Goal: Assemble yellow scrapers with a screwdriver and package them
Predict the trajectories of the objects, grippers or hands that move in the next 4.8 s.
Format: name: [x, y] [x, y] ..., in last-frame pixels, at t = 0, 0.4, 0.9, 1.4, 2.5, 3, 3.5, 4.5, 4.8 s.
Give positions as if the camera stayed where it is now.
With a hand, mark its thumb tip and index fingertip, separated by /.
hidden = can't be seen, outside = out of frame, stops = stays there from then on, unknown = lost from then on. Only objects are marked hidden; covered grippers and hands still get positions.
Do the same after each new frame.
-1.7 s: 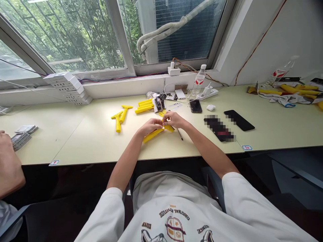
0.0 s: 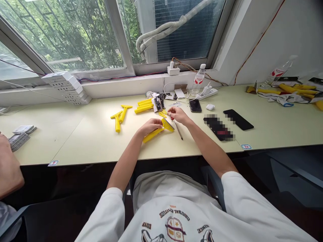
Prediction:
screwdriver with purple and red handle: [175, 122] [175, 118] [187, 103] [185, 103] [180, 107] [176, 105] [176, 105] [177, 104] [178, 104]
right hand: [165, 114]/[168, 114] [171, 115]/[175, 112] [188, 97]/[197, 90] [184, 99]/[197, 89] [179, 106]/[191, 92] [175, 106]/[186, 89] [175, 105]/[183, 90] unknown

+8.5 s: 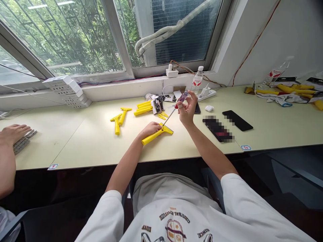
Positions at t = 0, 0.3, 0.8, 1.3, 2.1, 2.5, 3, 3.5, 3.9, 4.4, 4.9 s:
left hand: [163, 128]/[162, 130] [163, 128]/[162, 130] [163, 128]/[162, 129] [164, 128]/[162, 130] [164, 128]/[162, 129] [163, 127]/[161, 127] [161, 120]/[159, 122] [162, 120]/[159, 124] [161, 122]/[159, 124] [162, 124]/[161, 126] [162, 124]/[161, 127]
right hand: [179, 103]/[187, 91] [178, 103]/[188, 92] [183, 103]/[187, 93] [180, 104]/[186, 90] [178, 102]/[188, 88] [180, 102]/[190, 90] [183, 102]/[194, 91] [180, 103]/[190, 92] [182, 104]/[189, 90] [184, 102]/[194, 87] [182, 103]/[191, 88]

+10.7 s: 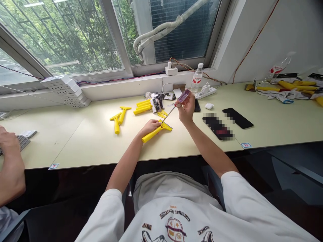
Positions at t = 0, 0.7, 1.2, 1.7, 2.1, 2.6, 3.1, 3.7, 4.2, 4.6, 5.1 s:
right hand: [177, 103]/[185, 90] [181, 99]/[182, 93] [181, 97]/[182, 95] [182, 97]/[180, 94] [187, 94]/[182, 92] [181, 97]/[184, 97] [184, 97]/[184, 96] [188, 94]/[183, 95] [192, 93]/[183, 94] [182, 96]/[185, 96] [181, 94]/[180, 94]

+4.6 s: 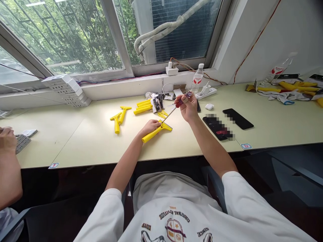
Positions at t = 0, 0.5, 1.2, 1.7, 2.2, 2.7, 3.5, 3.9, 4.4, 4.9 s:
yellow plastic scraper: [155, 132] [155, 133] [155, 132] [156, 132] [156, 133] [155, 132] [153, 126] stops
screwdriver with purple and red handle: [179, 104] [174, 103] [177, 104] [178, 104] [172, 101] [176, 99] [166, 110] [170, 111] stops
cardboard packaging card: [173, 106] [173, 106] [173, 106] [173, 106] [173, 106] [173, 106] [173, 106] [170, 104] [168, 102] [168, 93]
left hand: [163, 123]/[161, 126] [163, 123]/[162, 126] [164, 123]/[161, 126] [164, 123]/[161, 127] [163, 124]/[162, 126] [163, 125]/[161, 124] [156, 117]/[155, 117] stops
right hand: [183, 96]/[186, 96] [182, 94]/[180, 94] [181, 95]/[185, 98] [181, 94]/[185, 97] [161, 111]/[163, 115] [170, 112]/[174, 116] [164, 108]/[167, 107] [160, 101]/[165, 100] [163, 101]/[167, 100] [176, 94]/[175, 91]

